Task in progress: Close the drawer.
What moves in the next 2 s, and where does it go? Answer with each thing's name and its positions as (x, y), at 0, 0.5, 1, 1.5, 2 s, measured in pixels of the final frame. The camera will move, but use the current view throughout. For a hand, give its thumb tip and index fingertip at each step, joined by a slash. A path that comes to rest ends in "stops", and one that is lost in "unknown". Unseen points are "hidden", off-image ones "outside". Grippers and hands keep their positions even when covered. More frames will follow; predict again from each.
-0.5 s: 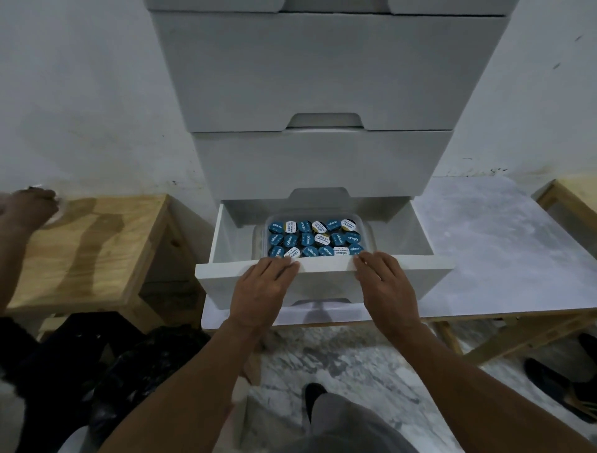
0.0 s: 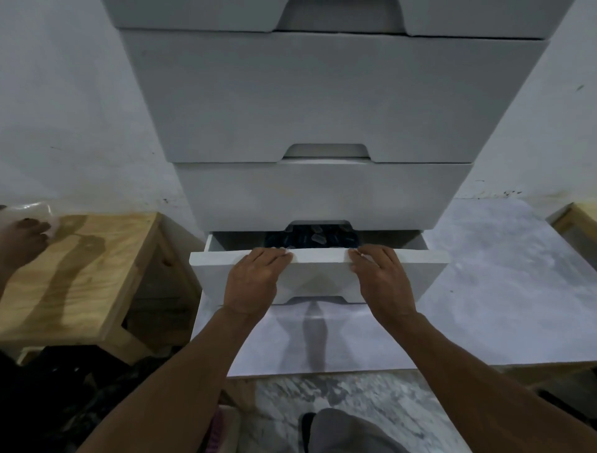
white plastic drawer: (319, 271) (317, 260) (315, 251) (313, 244) (314, 245)
left hand: (273, 279)/(286, 256) (278, 254)/(286, 243) (280, 239)/(270, 218) (284, 228)/(270, 212) (283, 232)/(270, 212)
right hand: (356, 275)/(356, 253) (356, 248)/(355, 245) (349, 234)/(356, 225) (344, 229)/(363, 218) (345, 231)/(363, 222)

